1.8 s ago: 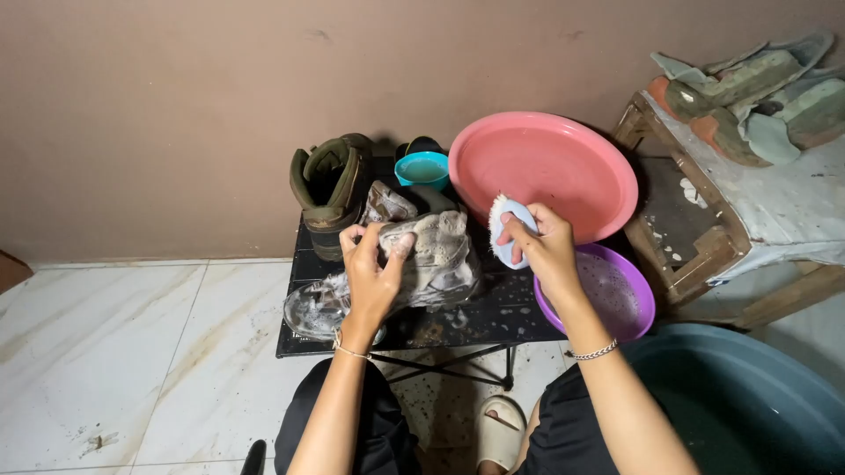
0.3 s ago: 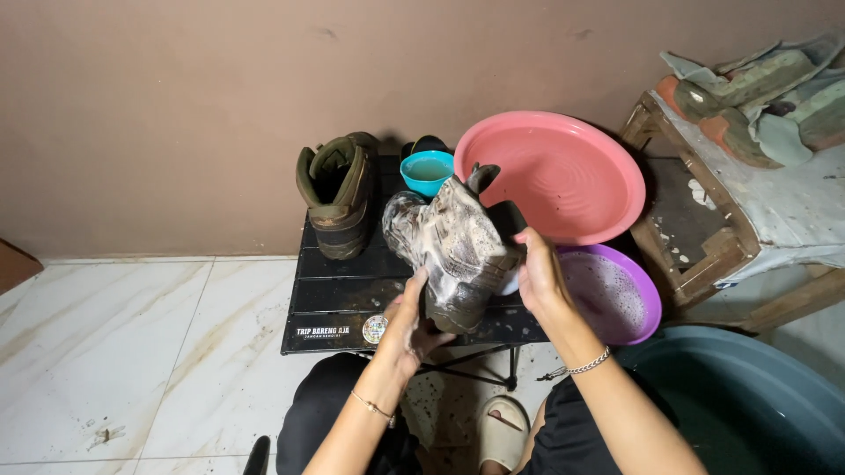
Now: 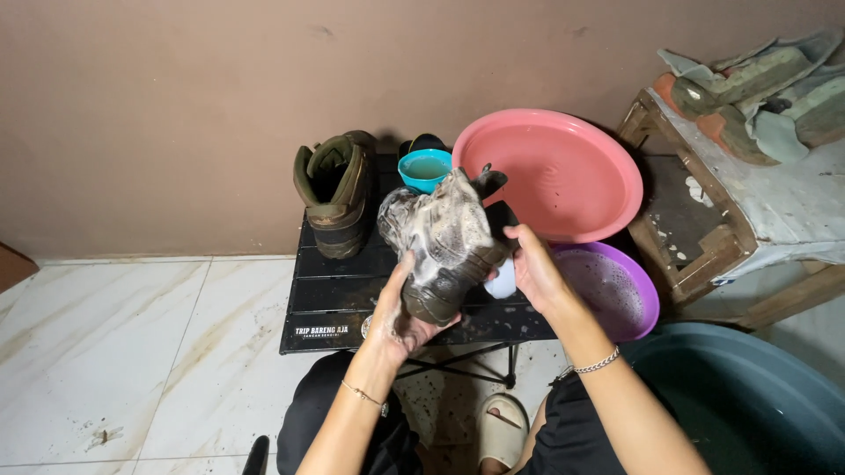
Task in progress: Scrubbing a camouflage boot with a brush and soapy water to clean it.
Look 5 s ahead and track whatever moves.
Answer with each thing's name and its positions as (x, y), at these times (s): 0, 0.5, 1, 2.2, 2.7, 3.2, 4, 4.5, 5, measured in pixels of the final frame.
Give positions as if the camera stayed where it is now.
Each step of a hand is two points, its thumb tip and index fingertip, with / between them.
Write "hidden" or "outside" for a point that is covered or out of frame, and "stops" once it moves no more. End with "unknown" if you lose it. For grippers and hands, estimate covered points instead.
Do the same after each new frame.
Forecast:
pale blue scrub brush: (500, 278) (483, 279) (459, 293) (486, 293) (572, 277) (562, 255) (456, 301) (457, 307) (468, 283)
left hand: (411, 251)/(432, 269) (417, 238)/(439, 261) (447, 270)/(439, 237) (429, 256)/(420, 252) (422, 247)/(411, 253) (418, 258)/(409, 263) (425, 246)/(404, 268) (409, 254)/(401, 267) (392, 241)/(429, 259)
right hand: (502, 228)/(490, 242) (465, 281)/(469, 280) (442, 292)/(455, 295) (476, 285)/(488, 295) (558, 283)/(569, 276) (553, 244)/(563, 235) (444, 306)/(455, 294) (440, 317)/(455, 310) (452, 280)/(463, 282)

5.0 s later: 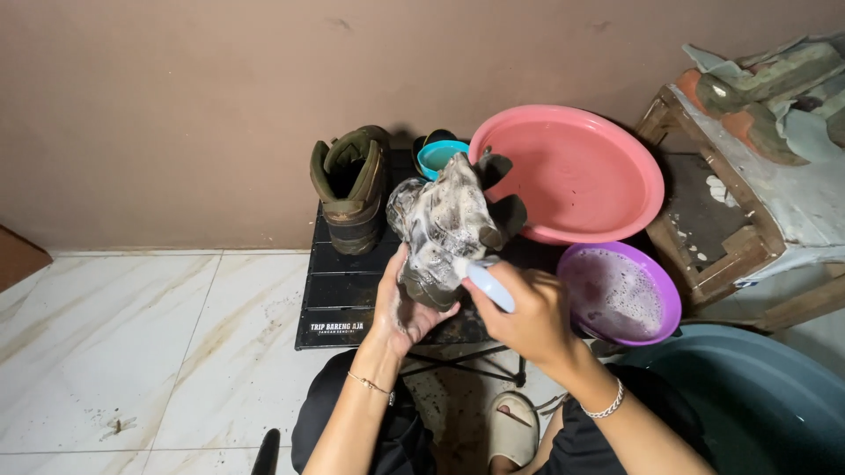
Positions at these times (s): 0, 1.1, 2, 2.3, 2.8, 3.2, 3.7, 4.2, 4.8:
soapy camouflage boot: (446, 231) (463, 230) (457, 233) (456, 230) (457, 234) (458, 233) (451, 228) (456, 235) (456, 246)
pale blue scrub brush: (487, 285) (498, 287) (453, 307) (460, 295) (456, 319) (467, 302) (457, 260) (449, 298) (587, 283)
left hand: (407, 240)/(442, 259) (437, 235)/(426, 257) (441, 254)/(426, 272) (435, 251)/(424, 269) (435, 246)/(414, 268) (410, 258)/(414, 276) (424, 257)/(426, 272) (420, 251)/(418, 270) (431, 266)/(421, 265)
right hand: (470, 281)/(482, 284) (476, 283)/(492, 289) (433, 307)/(451, 308) (444, 297)/(458, 292) (443, 325)/(453, 319) (454, 303)/(460, 304) (447, 267)/(461, 265) (440, 308)/(448, 299) (569, 285)/(575, 273)

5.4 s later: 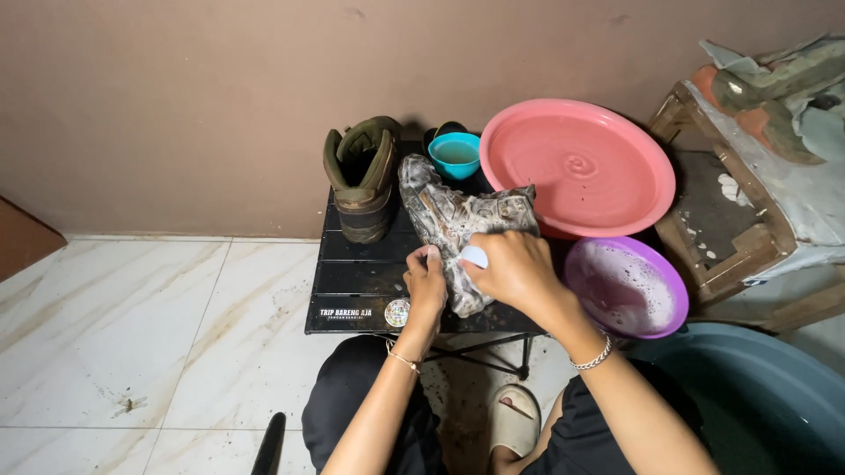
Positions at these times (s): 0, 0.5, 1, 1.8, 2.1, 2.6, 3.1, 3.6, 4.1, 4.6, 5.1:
soapy camouflage boot: (459, 227) (462, 231) (465, 230) (467, 228) (468, 235) (469, 228) (467, 225) (466, 225) (476, 234) stops
pale blue scrub brush: (475, 259) (493, 264) (493, 269) (487, 286) (485, 331) (501, 307) (541, 260) (598, 274) (506, 271) (518, 253) (549, 246)
left hand: (435, 250)/(428, 253) (429, 246)/(426, 255) (431, 244)/(421, 247) (462, 272)/(429, 259) (462, 268)/(422, 254) (476, 295)/(429, 241) (490, 311)/(464, 231) (493, 295)/(449, 228) (485, 322)/(473, 246) (486, 323)/(473, 243) (488, 300)/(458, 227)
right hand: (466, 262)/(481, 262) (480, 271)/(491, 270) (482, 273)/(494, 272) (476, 301)/(481, 294) (483, 344)/(483, 334) (502, 322)/(496, 313) (530, 265)/(545, 273) (589, 278)/(593, 267) (494, 282)/(506, 279) (507, 253)/(526, 258) (528, 231)/(540, 245)

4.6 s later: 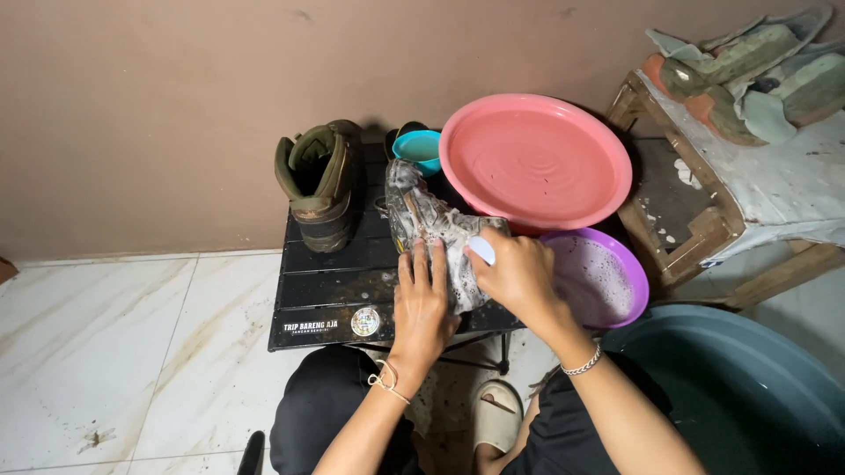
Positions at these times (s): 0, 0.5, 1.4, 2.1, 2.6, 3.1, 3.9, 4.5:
soapy camouflage boot: (438, 231) (436, 228) (375, 220) (389, 252) (398, 250) (397, 249) (403, 247) (408, 245)
pale blue scrub brush: (481, 251) (507, 243) (480, 258) (454, 271) (471, 275) (451, 303) (464, 280) (565, 252)
left hand: (455, 323)/(435, 243) (454, 300)/(416, 229) (389, 271)/(341, 242) (426, 299)/(364, 277) (428, 293)/(368, 281) (412, 300)/(363, 279) (421, 291)/(370, 277) (435, 298)/(368, 285)
right hand: (469, 251)/(489, 255) (485, 228)/(498, 242) (463, 253)/(477, 264) (439, 272)/(450, 277) (459, 279)/(481, 287) (443, 309)/(471, 312) (446, 284)/(471, 286) (554, 259)/(578, 266)

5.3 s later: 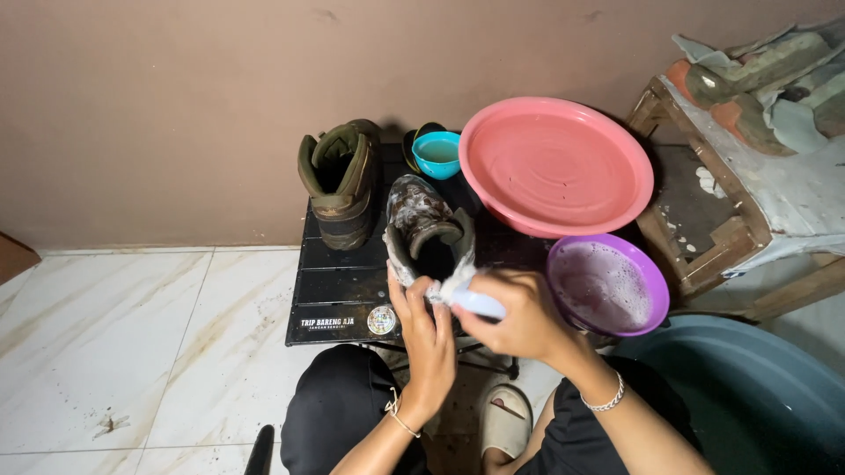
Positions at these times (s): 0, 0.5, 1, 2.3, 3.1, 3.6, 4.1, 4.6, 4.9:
soapy camouflage boot: (428, 240) (428, 240) (424, 231) (380, 270) (414, 264) (422, 255) (427, 251) stops
pale blue scrub brush: (473, 301) (493, 263) (487, 254) (585, 262) (521, 247) (454, 268) (420, 292) (458, 273) (418, 304)
left hand: (435, 300)/(436, 282) (440, 300)/(440, 287) (454, 265)/(445, 264) (321, 261)/(326, 272) (369, 242)/(366, 251) (388, 227)/(352, 212) (408, 249)/(340, 220) (406, 255)/(340, 220) (401, 255)/(337, 221)
right hand: (457, 306)/(456, 298) (476, 268)/(492, 273) (475, 254)/(493, 270) (571, 266)/(587, 264) (507, 253)/(509, 245) (447, 274)/(452, 270) (412, 297)/(419, 295) (451, 283)/(461, 279) (413, 308)/(414, 306)

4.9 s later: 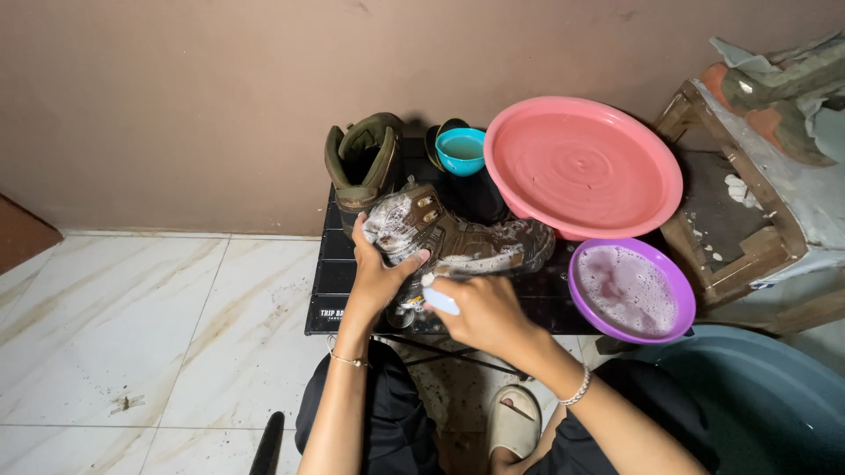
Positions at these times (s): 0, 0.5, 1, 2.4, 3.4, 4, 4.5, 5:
soapy camouflage boot: (452, 248) (448, 251) (448, 250) (435, 243) (438, 237) (442, 243) stops
pale blue scrub brush: (440, 300) (498, 271) (597, 251) (454, 257) (435, 266) (450, 279) (614, 275) (529, 258)
left hand: (424, 250)/(360, 213) (420, 256)/(356, 218) (400, 244)/(352, 221) (400, 244)/(369, 239) (413, 255)/(367, 240) (424, 262)/(370, 237) (431, 265)/(362, 241) (438, 268)/(358, 238)
right hand: (434, 304)/(435, 301) (489, 283)/(496, 277) (588, 256)/(597, 241) (450, 271)/(447, 259) (434, 274)/(440, 265) (447, 292)/(447, 286) (597, 279)/(605, 262) (519, 268)/(526, 258)

